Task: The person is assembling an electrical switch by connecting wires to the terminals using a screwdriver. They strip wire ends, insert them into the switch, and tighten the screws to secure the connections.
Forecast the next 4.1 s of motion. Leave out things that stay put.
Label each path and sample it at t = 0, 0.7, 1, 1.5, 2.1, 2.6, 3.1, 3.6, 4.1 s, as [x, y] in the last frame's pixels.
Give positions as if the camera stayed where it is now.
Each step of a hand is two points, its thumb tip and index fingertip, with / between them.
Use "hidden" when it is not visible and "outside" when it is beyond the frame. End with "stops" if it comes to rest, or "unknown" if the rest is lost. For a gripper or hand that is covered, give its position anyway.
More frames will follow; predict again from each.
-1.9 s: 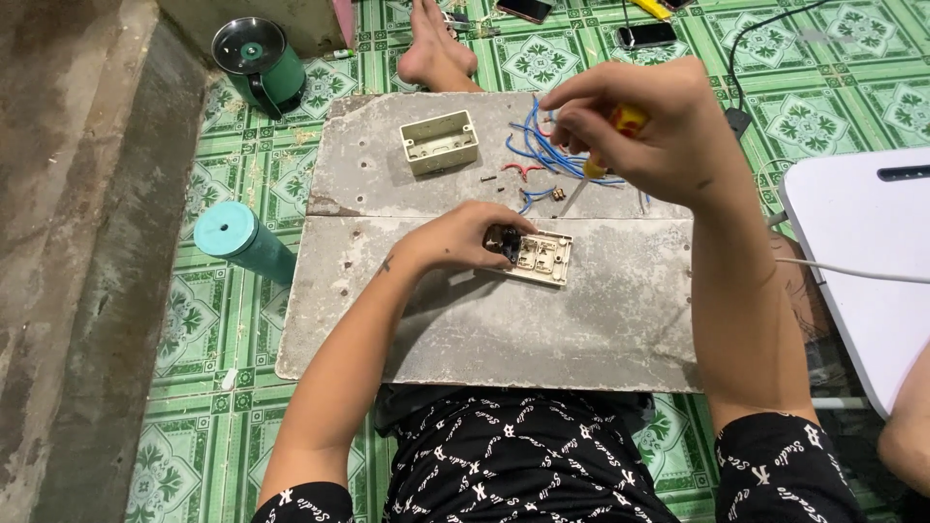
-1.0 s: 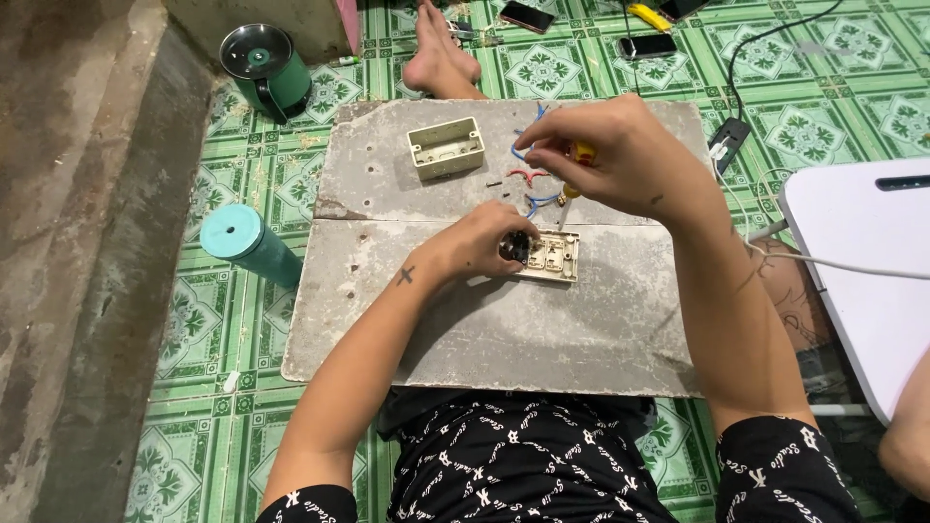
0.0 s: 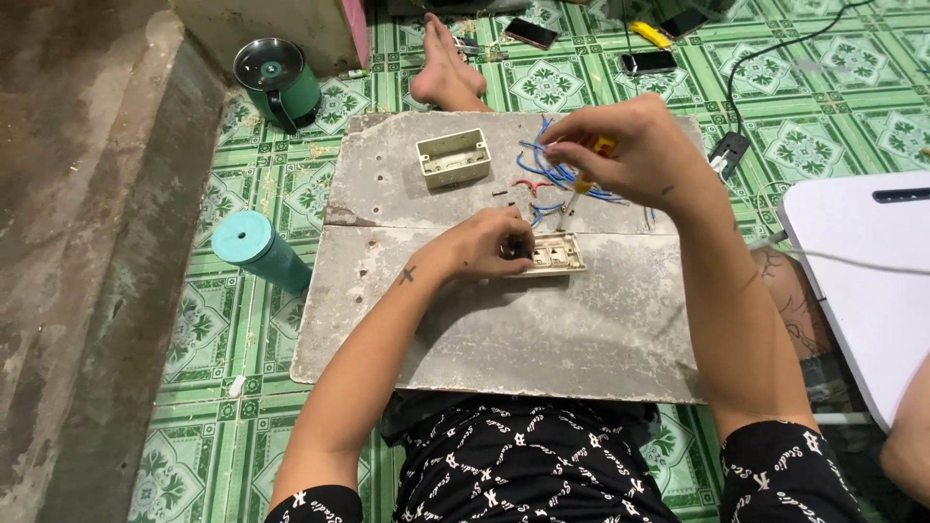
red and yellow screwdriver: [584, 180] [686, 196] [712, 174] [645, 208] [688, 190] stops
black switch module: [514, 248] [514, 248] [516, 251] [520, 251] [525, 245] [525, 241] [520, 232] [494, 197] [513, 197]
left hand: [522, 267]/[525, 254] [519, 272]/[526, 243] [521, 273]/[530, 246] [524, 273]/[535, 242] [528, 272]/[536, 234] [530, 269]/[541, 227] [535, 256]/[539, 229] [520, 207]/[522, 195] [505, 176]/[523, 185]
right hand: [549, 155]/[544, 144] [676, 166]/[669, 163] [723, 144]/[712, 157] [633, 222]/[631, 203] [543, 283]/[537, 239] [541, 286]/[540, 248] [548, 283]/[560, 258] [548, 281]/[556, 253] [530, 264]/[530, 237]

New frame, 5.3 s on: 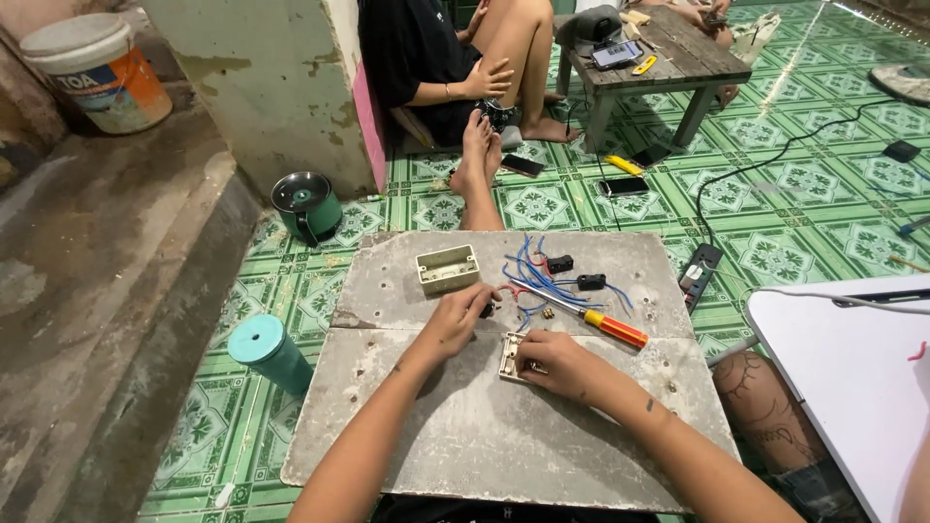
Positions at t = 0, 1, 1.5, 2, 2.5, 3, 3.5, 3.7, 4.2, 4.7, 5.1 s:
cream switch faceplate: [523, 360] [530, 374] stops
black switch module: [487, 308] [480, 300] [485, 318] [481, 316] [470, 295] stops
small brass terminal: hidden hidden hidden [547, 323] [531, 325] [529, 324] [527, 322] stops
small brass terminal: hidden hidden [530, 330] [549, 330] [538, 324] [538, 324] [536, 324] stops
left hand: [485, 288]/[499, 299] [481, 297]/[479, 306] [481, 328]/[485, 315] [480, 327]/[483, 304] [531, 330]/[539, 320] [522, 320]/[521, 307] [532, 328]/[531, 314] [526, 324]/[530, 309] [527, 326]/[529, 315] [524, 323]/[524, 313] [527, 330]/[524, 316]
right hand: [524, 377]/[523, 369] [518, 380]/[519, 374] [534, 343]/[536, 331] [556, 325]/[561, 316] [530, 333]/[541, 315] [555, 309]/[549, 291] [544, 313]/[542, 303] [544, 316]/[544, 305] [533, 325]/[535, 309] [535, 334]/[533, 312] [534, 337]/[532, 320]

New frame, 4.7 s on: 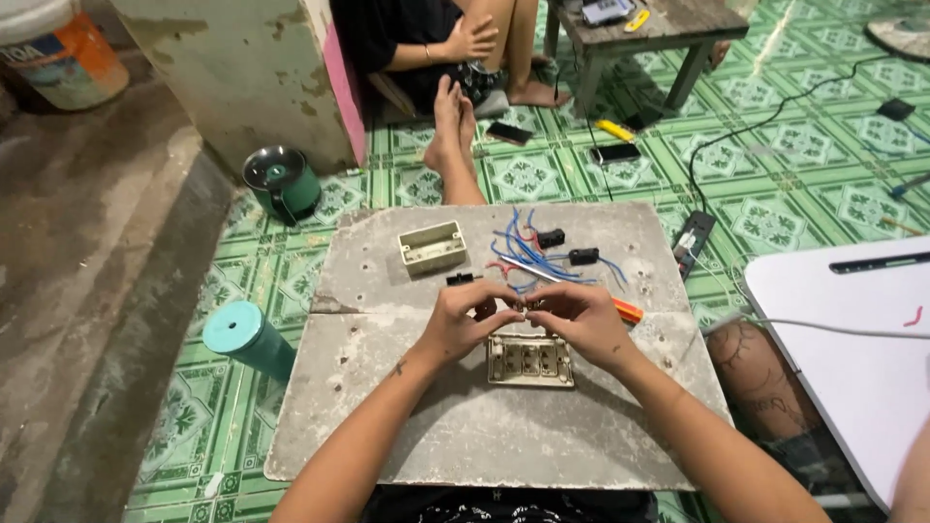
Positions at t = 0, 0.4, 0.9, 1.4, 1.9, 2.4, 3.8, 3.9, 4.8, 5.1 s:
red and yellow screwdriver: [623, 309] [623, 309] [623, 309] [623, 309] [623, 309] [623, 309] [623, 309] [586, 303] [560, 297] [558, 300]
black switch module with blue wire: [551, 238] [551, 238] [551, 238] [551, 238] [551, 238] [551, 238] [500, 281] [483, 271] [443, 257] [452, 263]
small brass terminal: [517, 308] [516, 309] [504, 308] [493, 307] hidden hidden hidden hidden [488, 308] [488, 308]
left hand: [520, 310]/[519, 298] [524, 316]/[520, 302] [501, 310]/[503, 301] [488, 304]/[489, 293] [498, 312]/[497, 307] [506, 317]/[503, 312] [507, 296]/[501, 264] [493, 282]/[490, 256] [444, 256]/[455, 239] [452, 259]/[466, 245]
right hand: [532, 319]/[529, 296] [530, 322]/[528, 305] [533, 323]/[524, 306] [542, 321]/[530, 301] [568, 277]/[566, 273] [603, 260]/[593, 255] [530, 306]/[518, 288] [567, 298]/[562, 272] [582, 289]/[568, 279] [577, 289]/[566, 281]

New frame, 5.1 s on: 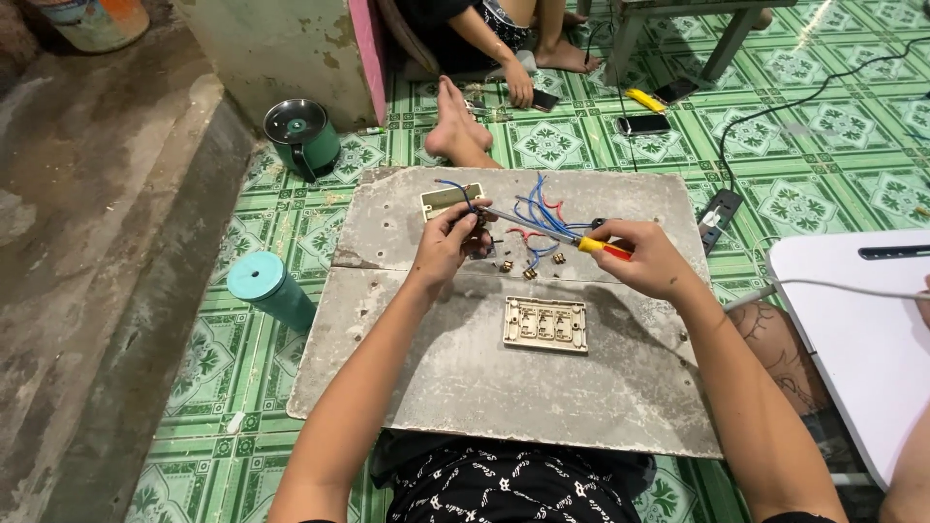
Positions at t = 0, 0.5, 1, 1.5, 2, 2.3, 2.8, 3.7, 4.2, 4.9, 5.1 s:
red and yellow screwdriver: [589, 244] [596, 238] [592, 239] [566, 254] [590, 232] [583, 227] [572, 262] [572, 265] [571, 273] [584, 279] [581, 273]
black switch module with blue wire: [472, 218] [467, 228] [459, 225] [452, 228] [444, 227] [507, 272] [512, 280] stops
left hand: [471, 216]/[486, 202] [461, 214]/[480, 202] [475, 218]/[482, 203] [479, 217]/[481, 222] [473, 218]/[471, 220] [533, 267]/[536, 261] [541, 276]/[547, 271] [538, 272]/[546, 267] [543, 276]/[549, 271] stops
right hand: [597, 251]/[586, 243] [597, 248]/[590, 237] [596, 247]/[587, 237] [573, 259]/[559, 259] [601, 248]/[586, 226] [603, 233]/[628, 205] [587, 259]/[603, 231] [592, 262]/[609, 212] [561, 283]/[588, 234] [559, 280]/[575, 242] [569, 276]/[580, 234]

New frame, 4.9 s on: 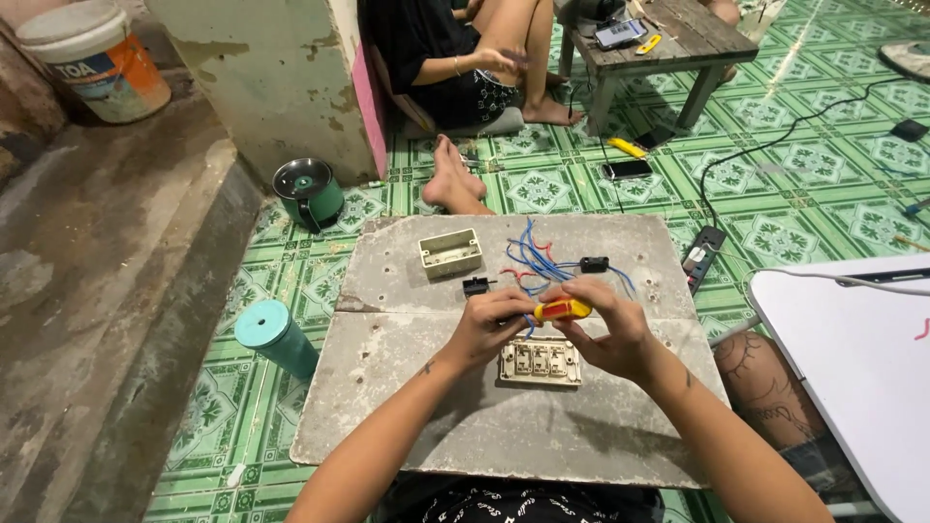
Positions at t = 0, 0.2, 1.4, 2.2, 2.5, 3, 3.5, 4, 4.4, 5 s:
red and yellow screwdriver: [546, 311] [544, 309] [552, 296] [542, 301] [551, 295] [577, 332] [554, 295] stops
black switch module with blue wire: [510, 320] [508, 320] [500, 315] [504, 317] [487, 298] [435, 260] [438, 258] [441, 262] stops
left hand: [537, 315]/[544, 312] [535, 314]/[543, 311] [530, 327]/[531, 314] [535, 321]/[537, 312] [517, 296]/[525, 293] [426, 250]/[434, 242] [428, 245]/[438, 235] [433, 249]/[444, 238] [434, 249]/[445, 239] [439, 250]/[450, 243]
right hand: [547, 319]/[559, 282] [556, 315]/[563, 274] [560, 295]/[583, 251] [535, 309]/[555, 266] [550, 295]/[574, 249] [592, 345]/[577, 317] [563, 303]/[547, 284] stops

